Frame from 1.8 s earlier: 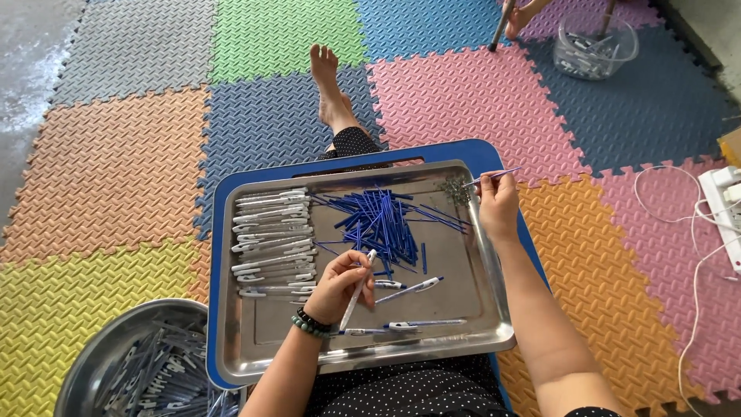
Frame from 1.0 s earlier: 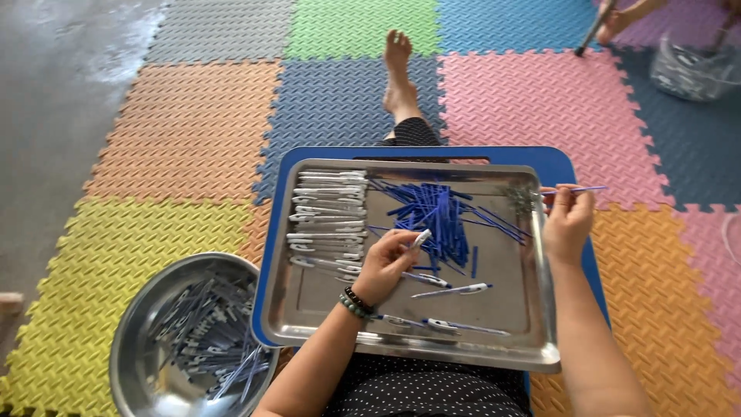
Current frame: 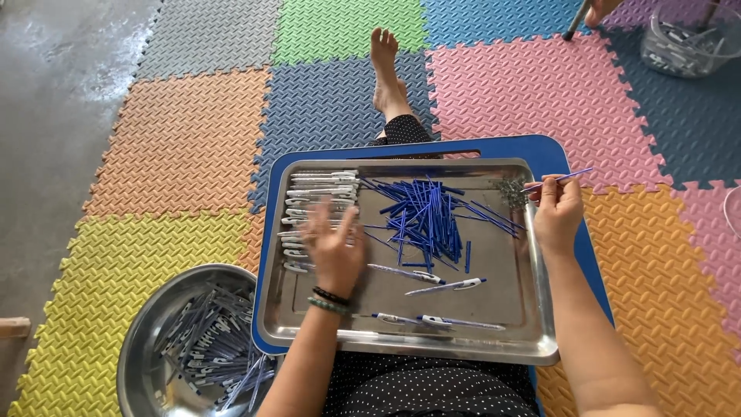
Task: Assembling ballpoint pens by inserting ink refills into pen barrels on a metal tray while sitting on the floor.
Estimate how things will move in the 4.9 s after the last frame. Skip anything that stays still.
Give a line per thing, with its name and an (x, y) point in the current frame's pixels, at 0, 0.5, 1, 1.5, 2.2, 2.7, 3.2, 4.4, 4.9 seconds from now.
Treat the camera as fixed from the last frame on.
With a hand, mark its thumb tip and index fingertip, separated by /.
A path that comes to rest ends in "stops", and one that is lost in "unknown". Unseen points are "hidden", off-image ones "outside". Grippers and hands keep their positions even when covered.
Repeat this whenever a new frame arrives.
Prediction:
blue ink refill: (558, 180) (564, 182) (456, 221) (448, 236) (444, 251) (450, 245) (445, 248) hidden hidden
white pen barrel with clip: (408, 273) (415, 272) (413, 246) (412, 252) (416, 256) (417, 260) (417, 261) (427, 295) (422, 296)
blue plunger with refill: hidden hidden hidden hidden hidden hidden hidden (447, 243) (462, 252)
left hand: (360, 223)/(358, 207) (422, 277)/(422, 274) (412, 248)/(409, 227) (407, 250)/(410, 230) (413, 252)/(409, 233) (415, 255)/(414, 234) (416, 254)/(414, 235) (429, 289)/(436, 272) (427, 290)/(436, 247)
right hand: (551, 177)/(544, 180) (562, 179)/(554, 182) (430, 233)/(435, 229) (415, 244)/(421, 239) (417, 250)/(421, 247) (418, 251)/(422, 248) (418, 251)/(420, 243) (457, 223)/(446, 227) (481, 208)/(471, 211)

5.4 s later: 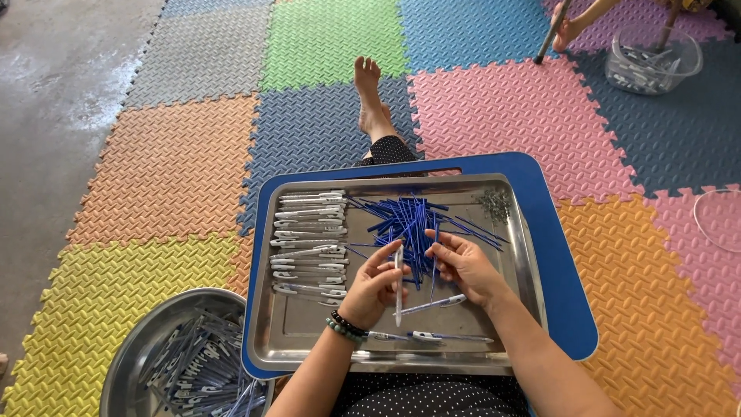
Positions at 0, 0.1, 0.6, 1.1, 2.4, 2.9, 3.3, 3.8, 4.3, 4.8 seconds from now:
blue ink refill: (435, 257) (440, 270) (430, 263) (419, 264) (510, 195) (503, 202) (511, 207) (497, 199) (458, 225) (445, 232)
white pen barrel with clip: (398, 284) (397, 284) (389, 284) (376, 269) (331, 224) hidden hidden hidden hidden hidden
white pen barrel with clip: (431, 305) (431, 305) (431, 305) (431, 305) (431, 305) (431, 305) (467, 301) (464, 269) (420, 255) (426, 263)
left hand: (398, 271)/(397, 242) (396, 270)/(396, 243) (392, 268)/(403, 252) (380, 258)/(392, 257) (337, 228)/(349, 211) (343, 227)/(340, 211) (446, 304)/(450, 296) (433, 277)/(439, 256) (402, 259)/(402, 242) (409, 269)/(404, 242)
right hand: (434, 245)/(429, 232) (436, 240)/(428, 236) (427, 241)/(420, 251) (417, 258)/(416, 255) (509, 194)/(509, 195) (500, 205)/(503, 205) (509, 209)/(511, 206) (493, 207)/(496, 195) (447, 228)/(439, 241) (439, 233)/(427, 239)

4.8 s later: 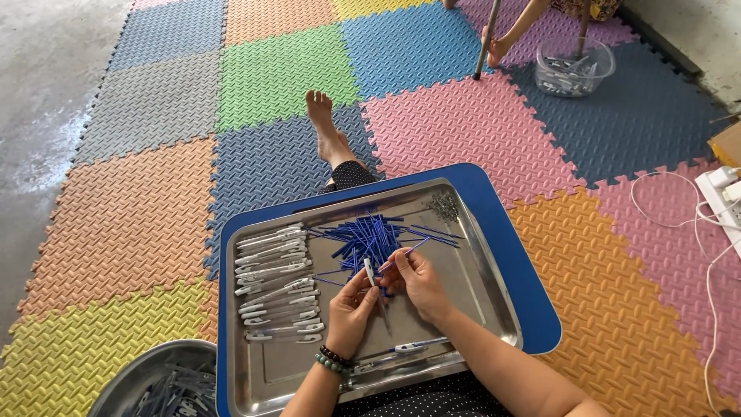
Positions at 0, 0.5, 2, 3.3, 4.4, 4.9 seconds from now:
blue ink refill: (405, 253) (403, 252) (400, 260) (397, 270) (397, 270) (392, 284)
right hand: (399, 255)/(390, 262) (393, 259)/(388, 259) (373, 273)/(379, 268) (373, 282)/(374, 276) (371, 281)/(375, 275) (376, 285)/(374, 278)

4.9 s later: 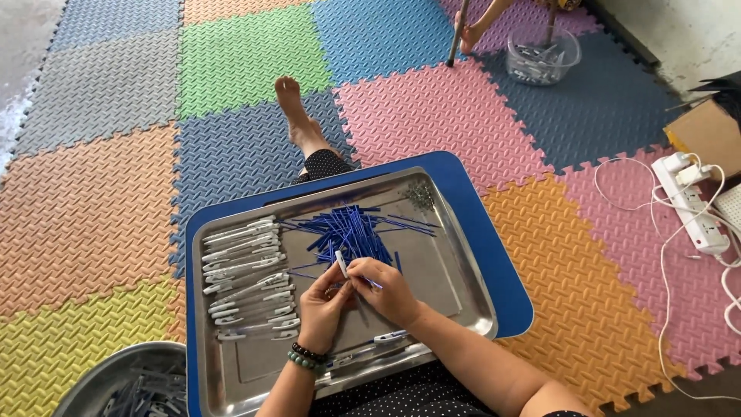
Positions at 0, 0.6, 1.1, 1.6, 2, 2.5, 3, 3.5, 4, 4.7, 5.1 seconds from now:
blue ink refill: (368, 280) hidden hidden hidden hidden hidden (369, 260) (372, 264) (367, 251) hidden hidden
white pen barrel with clip: (347, 277) (341, 276) (359, 293) (327, 279) (328, 280) (343, 284) (348, 285) (345, 280) (337, 284) (360, 304) (363, 316)
left hand: (351, 286)/(342, 261) (341, 282)/(335, 261) (358, 296)/(355, 272) (324, 280)/(321, 260) (324, 281)/(319, 262) (343, 287)/(337, 265) (347, 287)/(341, 266) (351, 287)/(339, 265) (339, 287)/(333, 264) (361, 310)/(362, 282) (364, 321)/(371, 293)
right hand: (352, 282)/(350, 275) (359, 266)/(369, 231) (353, 254)/(360, 260) (371, 268)/(373, 269) (368, 281)/(377, 281) (357, 279)/(354, 254) (344, 277)/(347, 272) (345, 281)/(348, 275) (360, 278)/(362, 227) (357, 263)/(362, 270) (408, 209)/(398, 209)

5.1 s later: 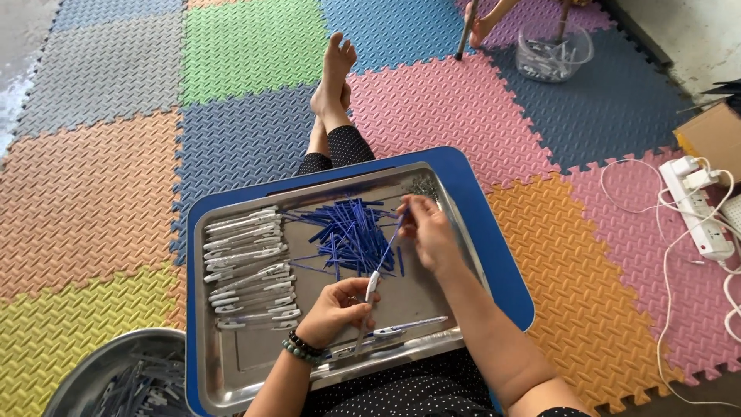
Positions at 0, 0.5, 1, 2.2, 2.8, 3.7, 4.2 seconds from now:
blue ink refill: hidden hidden hidden (374, 287) (425, 194) (451, 201) (400, 229)
white pen barrel with clip: (367, 306) (363, 302) (359, 302) (316, 283) (315, 276) (249, 271) (244, 273)
blue plunger with refill: (394, 237) (379, 257) hidden hidden hidden hidden hidden
left hand: (368, 311)/(375, 284) (366, 301)/(371, 278) (360, 300)/(367, 279) (323, 268)/(336, 274) (315, 266)/(331, 266) (237, 268)/(232, 270) (388, 340)/(384, 322)
right hand: (415, 201)/(405, 200) (381, 216)/(378, 223) (376, 234)/(374, 238) (359, 264)/(360, 269) (418, 194)/(422, 193) (454, 188)/(445, 199) (396, 232)/(388, 233)

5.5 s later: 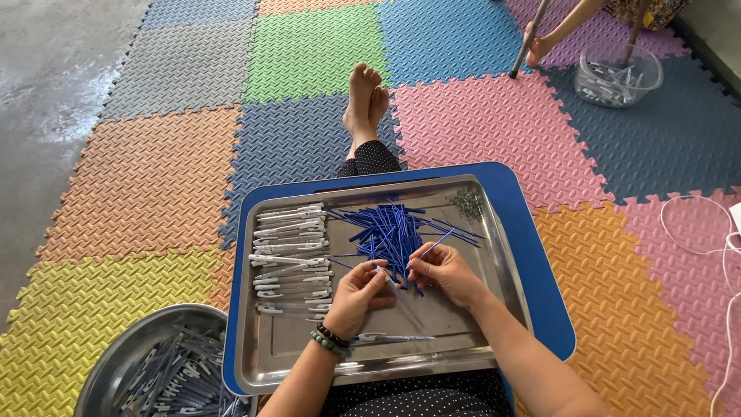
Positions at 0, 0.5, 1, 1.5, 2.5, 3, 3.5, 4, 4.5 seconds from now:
blue ink refill: (431, 249) (423, 260) (413, 259) (410, 263) (412, 255) hidden hidden hidden (401, 263)
white pen barrel with clip: (397, 292) (383, 286) (376, 279) (380, 281) (380, 283) (393, 302) (394, 311) (390, 302) (371, 301)
left hand: (382, 274)/(385, 261) (364, 268)/(363, 247) (369, 272)/(368, 250) (373, 275)/(372, 254) (379, 281)/(374, 256) (391, 301)/(392, 276) (395, 313)/(400, 279) (391, 300)/(390, 266) (375, 283)/(384, 276)
right hand: (410, 260)/(410, 258) (399, 274)/(403, 268) (383, 268)/(387, 262) (381, 272)/(385, 268) (403, 275)/(407, 232) (391, 255)/(397, 266) (460, 214)/(449, 218) (395, 256)/(391, 263) (406, 245)/(403, 252)

